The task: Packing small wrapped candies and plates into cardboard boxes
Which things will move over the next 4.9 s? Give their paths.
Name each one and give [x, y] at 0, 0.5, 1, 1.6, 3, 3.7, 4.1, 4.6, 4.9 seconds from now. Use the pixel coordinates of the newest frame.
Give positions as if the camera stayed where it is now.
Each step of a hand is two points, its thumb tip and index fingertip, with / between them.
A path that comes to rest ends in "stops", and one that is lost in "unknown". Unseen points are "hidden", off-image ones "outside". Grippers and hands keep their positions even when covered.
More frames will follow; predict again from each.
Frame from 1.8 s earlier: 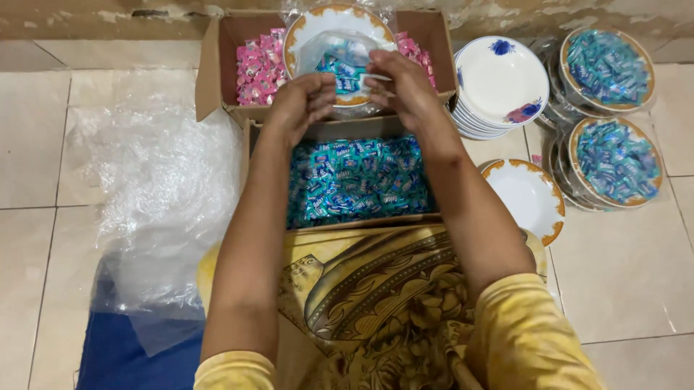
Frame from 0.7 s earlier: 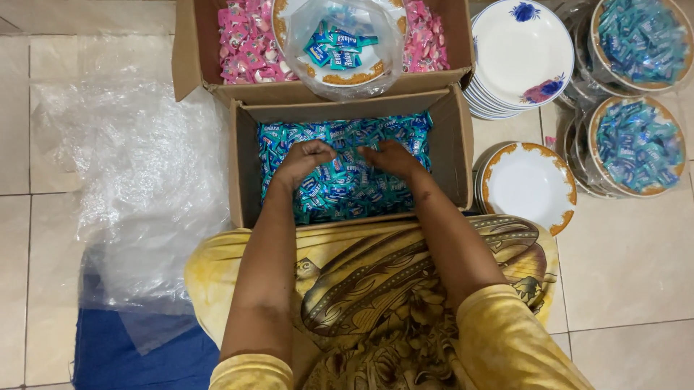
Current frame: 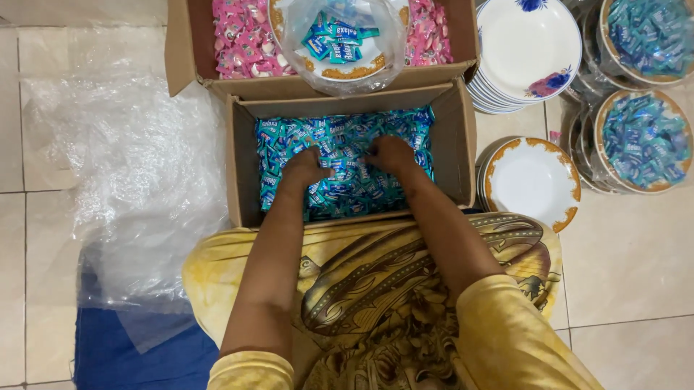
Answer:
handful of teal wrapped candies: [322, 166] [303, 137] [325, 165] [325, 149] hidden hidden hidden hidden hidden
handful of teal wrapped candies: [372, 155] [393, 133] [372, 156] [395, 142] hidden hidden hidden hidden hidden
handful of teal wrapped candies: hidden hidden hidden hidden [317, 165] [301, 138] [307, 144] [314, 152] [331, 158]
handful of teal wrapped candies: hidden hidden hidden hidden [374, 161] [375, 147] [374, 161] [397, 138] [394, 141]
left hand: [335, 175]/[320, 164] [316, 140]/[319, 117] [340, 173]/[324, 165] [331, 126]/[331, 118] [325, 156]/[329, 156] [307, 137]/[308, 126] [321, 172]/[311, 161] [319, 145]/[321, 135] [344, 163]/[333, 157]
right hand: [361, 156]/[369, 151] [391, 117]/[375, 116] [367, 166]/[370, 156] [386, 118]/[376, 114] [365, 153]/[366, 153] [365, 143]/[365, 139] [364, 157]/[365, 156] [388, 118]/[383, 111] [353, 128]/[364, 121]

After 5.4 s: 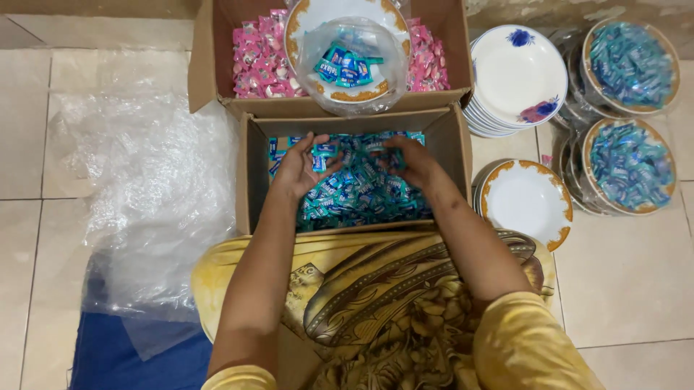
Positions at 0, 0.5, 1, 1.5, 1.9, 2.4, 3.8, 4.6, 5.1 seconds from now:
handful of teal wrapped candies: [320, 158] [331, 68] hidden hidden hidden hidden hidden hidden hidden
handful of teal wrapped candies: [393, 158] [376, 68] hidden hidden hidden hidden hidden hidden hidden
handful of teal wrapped candies: hidden hidden hidden [316, 173] [313, 158] [299, 161] [313, 162] hidden hidden
left hand: [312, 135]/[327, 138] [329, 57]/[330, 49] [321, 162]/[325, 147] [326, 173]/[327, 170] [307, 144]/[319, 142] [314, 171]/[307, 160] [321, 153]/[315, 146] [312, 154]/[320, 148] [335, 178]/[339, 172]
right hand: [384, 143]/[385, 146] [384, 37]/[383, 34] [370, 168]/[366, 151] [361, 171]/[369, 165] [400, 124]/[375, 138] [362, 179]/[358, 162] [380, 152]/[380, 148] [377, 152]/[374, 154] [365, 183]/[363, 178]

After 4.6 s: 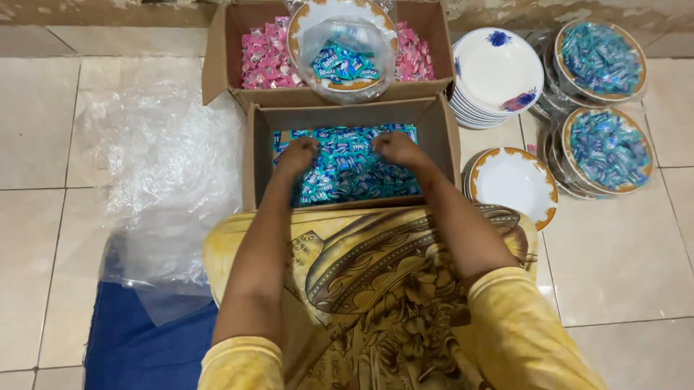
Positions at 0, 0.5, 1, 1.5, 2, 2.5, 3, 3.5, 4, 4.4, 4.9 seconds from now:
handful of teal wrapped candies: hidden hidden [324, 150] [327, 170] [315, 163] [340, 170] [321, 154] [337, 73] hidden hidden hidden
handful of teal wrapped candies: hidden hidden [380, 147] [367, 162] [386, 150] [368, 165] [383, 151] [376, 69] hidden hidden hidden
handful of teal wrapped candies: hidden hidden hidden hidden hidden hidden hidden hidden hidden [333, 165] [326, 150]
handful of teal wrapped candies: hidden hidden hidden hidden hidden hidden hidden hidden hidden [371, 159] [390, 141]
left hand: [313, 149]/[320, 144] [335, 173]/[339, 167] [321, 138]/[326, 131] [338, 179]/[331, 177] [326, 149]/[331, 146] [349, 173]/[333, 164] [321, 136]/[329, 135] [326, 65]/[326, 63] [344, 178]/[343, 165] [342, 167]/[340, 165] [326, 144]/[332, 132]
right hand: [373, 145]/[371, 147] [363, 176]/[361, 172] [382, 132]/[371, 127] [360, 168]/[365, 157] [382, 141]/[371, 126] [361, 169]/[367, 161] [380, 140]/[370, 136] [391, 44]/[385, 38] [359, 187]/[359, 179] [364, 155]/[370, 163] [387, 124]/[375, 125]

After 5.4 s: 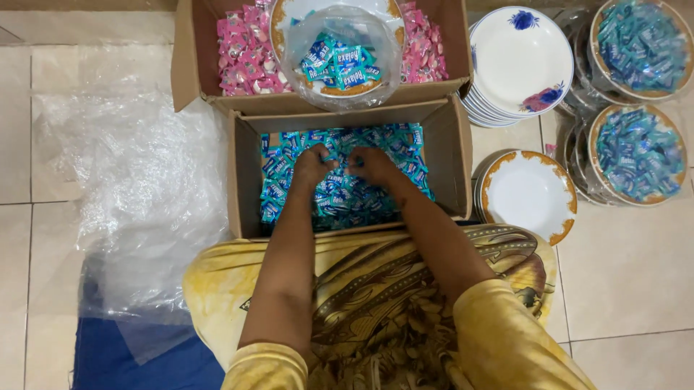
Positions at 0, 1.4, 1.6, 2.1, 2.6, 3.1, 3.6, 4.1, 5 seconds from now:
handful of teal wrapped candies: [325, 160] [313, 152] [311, 154] [310, 158] [326, 54] hidden hidden hidden hidden
handful of teal wrapped candies: [357, 163] [377, 148] [376, 151] [380, 149] [361, 55] hidden hidden hidden hidden
handful of teal wrapped candies: hidden hidden hidden hidden hidden hidden [315, 159] [315, 159] [293, 168]
handful of teal wrapped candies: hidden hidden hidden hidden hidden hidden [371, 160] [397, 161] [349, 136]
left hand: [335, 163]/[327, 158] [311, 138]/[316, 135] [324, 151]/[318, 145] [316, 136]/[316, 143] [323, 28]/[323, 23] [316, 157]/[319, 141] [315, 160]/[317, 154] [310, 161]/[324, 151] [286, 151]/[293, 139]
right hand: [346, 170]/[350, 164] [375, 121]/[363, 132] [379, 123]/[363, 135] [378, 123]/[368, 133] [384, 11]/[370, 16] [368, 155]/[361, 139] [359, 166]/[364, 159] [391, 149]/[393, 155] [355, 119]/[341, 115]

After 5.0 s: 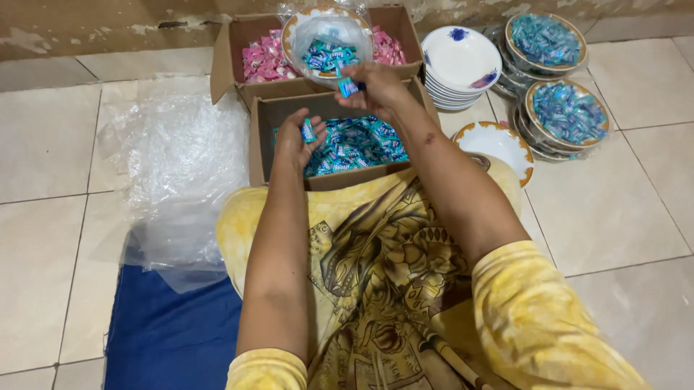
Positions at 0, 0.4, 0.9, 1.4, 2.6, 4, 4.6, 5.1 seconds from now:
handful of teal wrapped candies: hidden hidden hidden [361, 133] [361, 140] [371, 139] [330, 58] hidden
left hand: [303, 115]/[307, 111] [325, 143]/[328, 146] [339, 159]/[337, 157] [330, 143]/[335, 132] [331, 131]/[326, 126] [312, 125]/[316, 121] [304, 71]/[309, 65] [322, 106]/[325, 100]
right hand: [350, 69]/[341, 71] [368, 140]/[359, 147] [362, 170]/[366, 165] [363, 122]/[353, 122] [356, 133]/[352, 141] [367, 140]/[366, 141] [337, 55]/[327, 50] [322, 55]/[313, 58]

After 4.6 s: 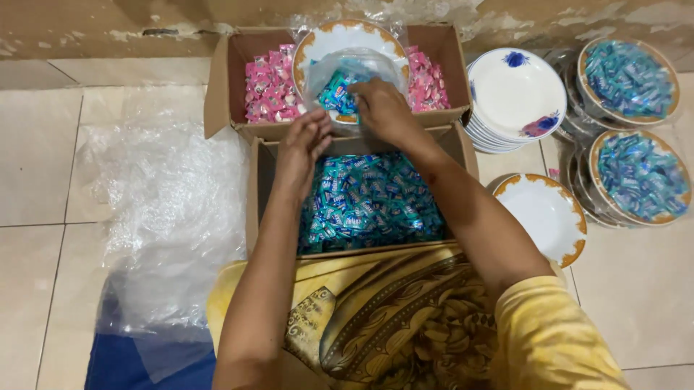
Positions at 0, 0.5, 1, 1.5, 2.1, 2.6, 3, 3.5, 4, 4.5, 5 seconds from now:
handful of teal wrapped candies: hidden hidden hidden hidden [340, 192] [336, 190] [336, 193] [335, 178] [341, 201] [334, 179] [334, 181]
handful of teal wrapped candies: hidden hidden hidden hidden [380, 191] [370, 189] [374, 194] [382, 167] [374, 202] [383, 179] [381, 176]
left hand: [315, 123]/[322, 111] [336, 153]/[340, 144] [327, 150]/[329, 143] [334, 219]/[342, 213] [341, 186]/[344, 178] [343, 192]/[338, 185] [343, 189]/[340, 191] [326, 158]/[341, 152] [346, 210]/[342, 203] [334, 172]/[335, 164] [337, 181]/[344, 174]
right hand: [360, 97]/[347, 87] [341, 90]/[329, 90] [369, 103]/[344, 90] [383, 222]/[373, 202] [376, 189]/[379, 196] [371, 190]/[361, 182] [366, 199]/[367, 198] [398, 149]/[366, 151] [376, 205]/[369, 196] [381, 158]/[372, 169] [369, 171]/[367, 175]

